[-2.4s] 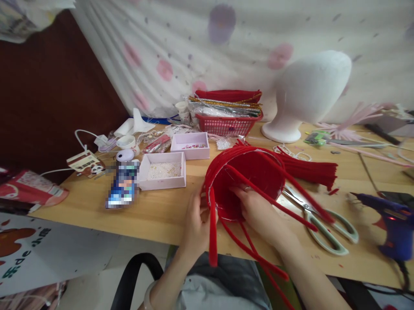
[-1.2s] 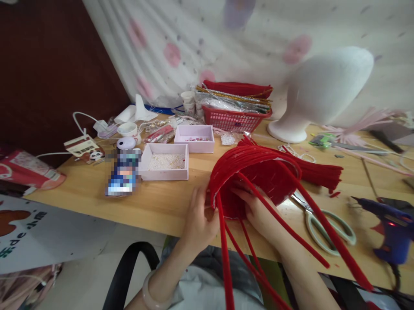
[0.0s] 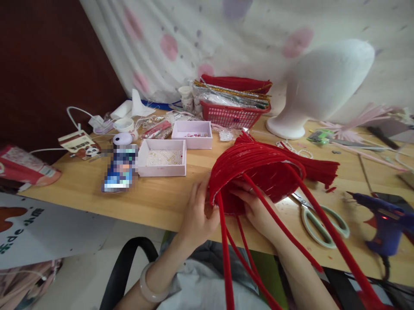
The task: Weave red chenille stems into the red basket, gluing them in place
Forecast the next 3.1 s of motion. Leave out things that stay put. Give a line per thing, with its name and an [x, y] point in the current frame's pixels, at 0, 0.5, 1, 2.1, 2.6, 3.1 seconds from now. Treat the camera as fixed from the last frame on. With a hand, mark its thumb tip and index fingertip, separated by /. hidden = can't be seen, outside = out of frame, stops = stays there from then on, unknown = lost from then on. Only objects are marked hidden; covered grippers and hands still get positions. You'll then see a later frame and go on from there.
right hand: [246, 200]/[226, 191] [247, 200]/[227, 193] [245, 199]/[225, 194] [246, 203]/[227, 201] [246, 204]/[228, 203] [250, 207]/[228, 209]

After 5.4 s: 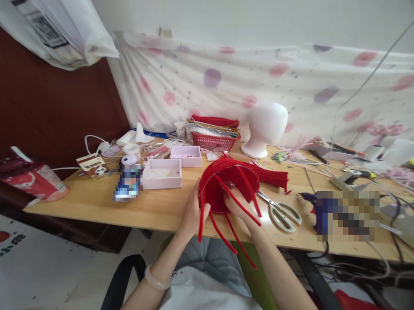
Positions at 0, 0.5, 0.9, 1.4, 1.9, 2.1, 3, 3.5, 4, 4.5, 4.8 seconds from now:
red woven chenille basket: hidden [229, 185] [230, 185] [229, 184] [230, 184] [230, 184] [234, 186] [231, 187] [228, 178] [220, 170] [220, 170]

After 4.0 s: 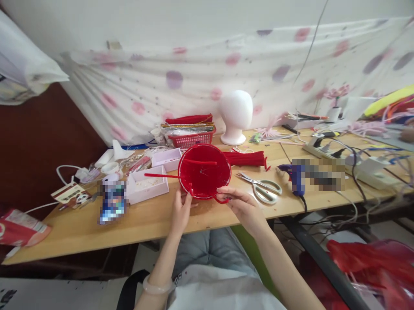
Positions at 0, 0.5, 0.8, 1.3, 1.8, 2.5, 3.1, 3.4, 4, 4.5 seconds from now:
red woven chenille basket: [204, 171] [193, 166] [193, 166] [193, 166] [193, 166] [193, 166] [187, 166] [202, 175] [211, 176] [214, 172]
left hand: [189, 190]/[186, 184] [239, 207]/[244, 196] [242, 209]/[240, 210] [236, 206]/[231, 214] [233, 206]/[225, 219] [210, 198]/[208, 210] [173, 196]/[176, 210] [172, 185]/[171, 183] [185, 174]/[186, 170] [193, 172]/[194, 163]
right hand: [228, 201]/[221, 191] [246, 208]/[241, 203] [248, 211]/[241, 210] [254, 214]/[234, 213] [253, 213]/[231, 207] [254, 197]/[244, 180] [207, 166]/[205, 145] [226, 175]/[227, 155] [234, 179]/[238, 162] [234, 178]/[229, 168]

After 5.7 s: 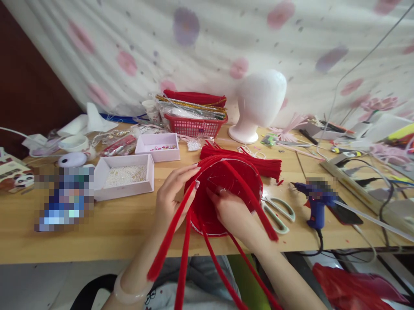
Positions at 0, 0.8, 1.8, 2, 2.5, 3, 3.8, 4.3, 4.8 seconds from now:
red woven chenille basket: [224, 192] [225, 193] [227, 193] [227, 194] [232, 200] [232, 199] [232, 198] [232, 199] [209, 181]
left hand: [195, 184]/[201, 171] [195, 183]/[202, 170] [200, 187]/[209, 173] [202, 191]/[212, 176] [209, 196]/[221, 182] [211, 198]/[226, 184] [207, 199]/[220, 184] [206, 190]/[214, 173] [185, 176]/[188, 164]
right hand: [221, 202]/[207, 191] [229, 197]/[218, 193] [227, 205]/[214, 198] [229, 209]/[216, 203] [229, 215]/[215, 211] [231, 229]/[219, 227] [228, 242]/[218, 234] [236, 243]/[220, 236] [294, 225]/[276, 212]

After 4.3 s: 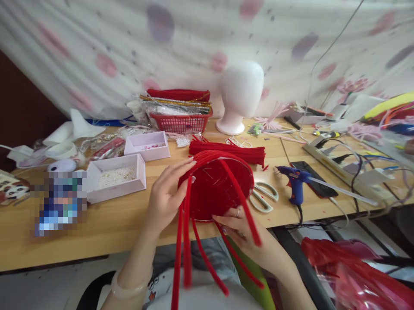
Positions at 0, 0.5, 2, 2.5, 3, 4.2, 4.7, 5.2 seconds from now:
red woven chenille basket: [217, 185] [197, 171] [154, 192] [154, 192] [154, 192] [170, 174] [175, 174] [193, 169]
blue hot glue gun: [296, 181] [296, 181] [296, 181] [296, 181] [296, 181] [296, 181] [295, 178] [317, 188]
single red chenille stem: hidden hidden [260, 146] [264, 251] [239, 233] [104, 237] [123, 227] [145, 222]
left hand: [191, 179]/[196, 162] [172, 169]/[175, 158] [156, 234]/[163, 204] [159, 226]/[171, 222] unknown
right hand: [224, 223]/[209, 219] [271, 201]/[257, 192] [251, 144]/[243, 143] [241, 223]/[233, 232] [220, 222]/[213, 227] unknown

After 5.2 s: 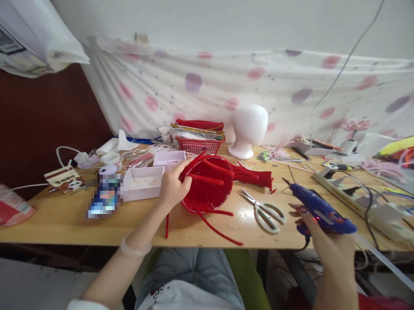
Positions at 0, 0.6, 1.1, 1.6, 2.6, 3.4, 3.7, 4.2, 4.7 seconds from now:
red woven chenille basket: [207, 183] [212, 185] [216, 186] [217, 187] [218, 187] stops
blue hot glue gun: [318, 211] [233, 190] [224, 183] [223, 179] [223, 181] [224, 181] [224, 182] [224, 183] [226, 186]
left hand: [187, 176]/[195, 160] [204, 171]/[211, 153] [206, 172]/[222, 160] [209, 169]/[224, 158] [210, 170]/[225, 159] [212, 171]/[227, 160] [212, 171]/[228, 160] [213, 172]/[228, 160] [214, 174]/[231, 162]
right hand: [299, 210]/[298, 212] [226, 188]/[225, 196] [215, 180]/[217, 192] [214, 177]/[218, 189] [213, 178]/[216, 187] [214, 178]/[216, 187] [213, 181]/[216, 187] [214, 182]/[217, 191] [215, 183]/[218, 192]

